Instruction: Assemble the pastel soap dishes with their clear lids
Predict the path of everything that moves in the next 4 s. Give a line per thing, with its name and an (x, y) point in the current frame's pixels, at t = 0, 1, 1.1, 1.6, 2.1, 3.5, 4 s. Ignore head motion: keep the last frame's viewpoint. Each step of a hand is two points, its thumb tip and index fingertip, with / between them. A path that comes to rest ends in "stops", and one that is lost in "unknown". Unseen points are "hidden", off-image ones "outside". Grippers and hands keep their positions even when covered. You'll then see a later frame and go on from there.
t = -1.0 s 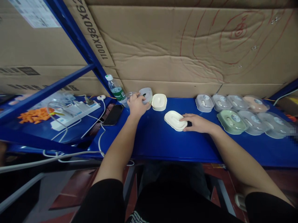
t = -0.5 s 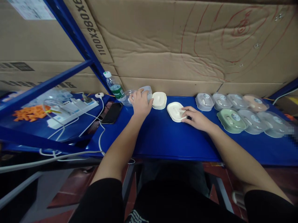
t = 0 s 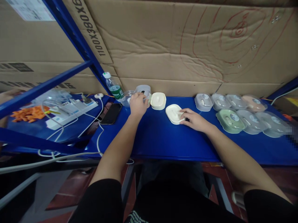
cream soap dish tray: (175, 114) (177, 102) (177, 102) (157, 95) (159, 100) stops
clear soap dish lid: (203, 100) (203, 100) (203, 100) (201, 99) (201, 100) (179, 110) (186, 110)
gray soap dish shell: (203, 103) (203, 103) (203, 103) (200, 103) (200, 102) (179, 115) (182, 116)
left hand: (146, 100)/(147, 99) (174, 115)/(176, 111) (175, 116)/(177, 112) (156, 106)/(156, 102) (158, 107)/(156, 103) (176, 117)/(173, 101) (177, 121)/(176, 114)
right hand: (180, 123)/(181, 121) (180, 114)/(181, 112) (180, 114)/(180, 112) (192, 106)/(198, 94) (194, 107)/(201, 98) (182, 118)/(181, 107) (203, 99)/(192, 101)

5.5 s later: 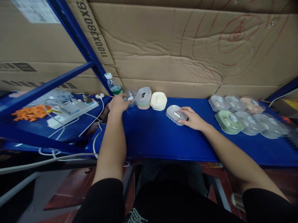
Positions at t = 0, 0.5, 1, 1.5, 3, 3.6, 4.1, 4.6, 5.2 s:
gray soap dish shell: (176, 114) (177, 114) (179, 109) (188, 111) (142, 92) stops
cream soap dish tray: hidden hidden (179, 120) (179, 120) (177, 114) (178, 114) (177, 114) (178, 113) (179, 103)
left hand: (132, 101)/(128, 100) (132, 102)/(132, 102) (160, 103)/(158, 98) (171, 115)/(178, 111) (146, 100)/(142, 94) (145, 99)/(141, 93) (147, 100)/(143, 93) (148, 98)/(143, 93) (175, 120)/(180, 109)
right hand: (178, 122)/(177, 112) (178, 123)/(176, 113) (181, 116)/(182, 104) (202, 100)/(189, 106) (178, 125)/(177, 113) (178, 126)/(176, 113) (178, 125)/(176, 113) (178, 123)/(177, 112) (185, 109)/(185, 107)

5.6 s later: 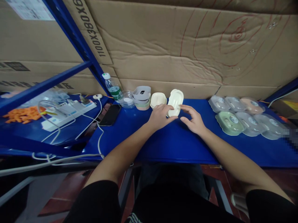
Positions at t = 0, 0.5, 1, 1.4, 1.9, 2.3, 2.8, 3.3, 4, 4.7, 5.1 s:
cream soap dish tray: (175, 103) (162, 96) (184, 105) (163, 94) (158, 97) stops
clear soap dish lid: (231, 121) (231, 121) (231, 121) (231, 121) (231, 121) (231, 121) (205, 118) (180, 115) (185, 113) (118, 84) (125, 95)
green soap dish shell: (230, 125) (230, 125) (230, 125) (230, 125) (230, 125) (230, 125) (216, 130) (180, 119) (178, 120) stops
left hand: (175, 117)/(173, 109) (166, 110)/(163, 99) (175, 116)/(178, 113) (162, 106)/(164, 105) (156, 106)/(158, 104) (157, 106)/(158, 104) (164, 109)/(164, 106) (171, 117)/(170, 111) (176, 122)/(179, 116) (127, 92)/(121, 88) (128, 93)/(122, 89)
right hand: (180, 118)/(179, 108) (179, 118)/(180, 106) (181, 120)/(177, 106) (177, 124)/(177, 106) (176, 125)/(176, 107) (185, 117)/(186, 102) (194, 119)/(197, 109) (182, 125)/(179, 110) (201, 104)/(196, 108) (189, 111)/(188, 111) (188, 112)/(186, 112)

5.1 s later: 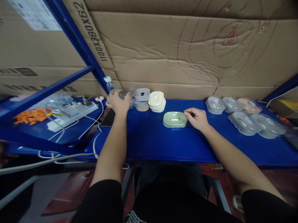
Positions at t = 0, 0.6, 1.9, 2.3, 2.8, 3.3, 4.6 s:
green soap dish shell: (175, 120) (175, 117) (185, 113) (143, 79) (143, 94) stops
cream soap dish tray: hidden hidden (176, 125) (176, 125) (177, 124) (177, 124) (176, 101)
left hand: (128, 95)/(123, 91) (173, 125)/(173, 110) (173, 121)/(175, 117) (143, 95)/(141, 92) (142, 96)/(139, 92) (145, 98)/(140, 93) (173, 117)/(176, 115)
right hand: (185, 112)/(183, 113) (177, 127)/(176, 109) (194, 101)/(192, 109) (181, 115)/(183, 112) (183, 121)/(184, 121) (185, 119)/(185, 120) (180, 111)/(186, 101)

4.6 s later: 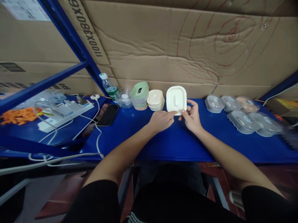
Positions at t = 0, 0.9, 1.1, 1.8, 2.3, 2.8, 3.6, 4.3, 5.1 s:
cream soap dish tray: (176, 100) (158, 97) (157, 97) (156, 98) (157, 96) stops
clear soap dish lid: (215, 102) (215, 102) (215, 102) (201, 101) (180, 116) (185, 112) (121, 90) (124, 96) (124, 96)
gray soap dish shell: (214, 105) (214, 105) (214, 105) (200, 104) (179, 119) (182, 120) (182, 120) (179, 119) (182, 113)
left hand: (173, 117)/(175, 114) (156, 105)/(154, 101) (156, 104)/(154, 101) (159, 106)/(156, 99) (167, 113)/(167, 106) (176, 124)/(183, 118) (127, 97)/(125, 95) (124, 90)/(121, 87) (166, 111)/(175, 106)
right hand: (180, 110)/(186, 100) (180, 114)/(180, 103) (189, 107)/(192, 98) (194, 108)/(199, 103) (181, 126)/(178, 112) (201, 100)/(186, 107) (189, 105)/(189, 105) (180, 129)/(177, 112) (196, 110)/(184, 108)

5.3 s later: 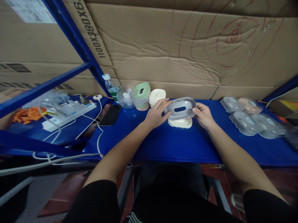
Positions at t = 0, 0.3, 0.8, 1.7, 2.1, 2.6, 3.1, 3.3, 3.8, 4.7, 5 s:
gray soap dish shell: (180, 108) (181, 102) (140, 86) (140, 88) stops
cream soap dish tray: (180, 122) (180, 122) (180, 120) (179, 102) (164, 93) (159, 97) (159, 95) stops
clear soap dish lid: (231, 103) (231, 103) (231, 103) (231, 103) (231, 103) (231, 103) (231, 103) (236, 103) (208, 104) (184, 113) (189, 118)
gray soap dish shell: (230, 107) (230, 107) (230, 107) (230, 107) (230, 107) (230, 107) (230, 107) (237, 107) (207, 109) (184, 123) (184, 123)
left hand: (171, 113)/(173, 103) (171, 115)/(168, 109) (140, 94)/(133, 89) (176, 122)/(179, 111) (167, 108)/(163, 101) (160, 106)/(156, 99) (155, 103)/(154, 97) (158, 106)/(158, 98) (162, 107)/(162, 103) (170, 114)/(172, 107) (178, 127)/(183, 120)
right hand: (193, 109)/(190, 108) (202, 99)/(192, 102) (184, 132)/(179, 116) (180, 114)/(185, 109) (174, 121)/(176, 104) (180, 116)/(180, 104) (192, 107)/(195, 97) (209, 102)/(216, 95) (199, 106)/(207, 95) (185, 120)/(181, 111) (197, 111)/(186, 114)

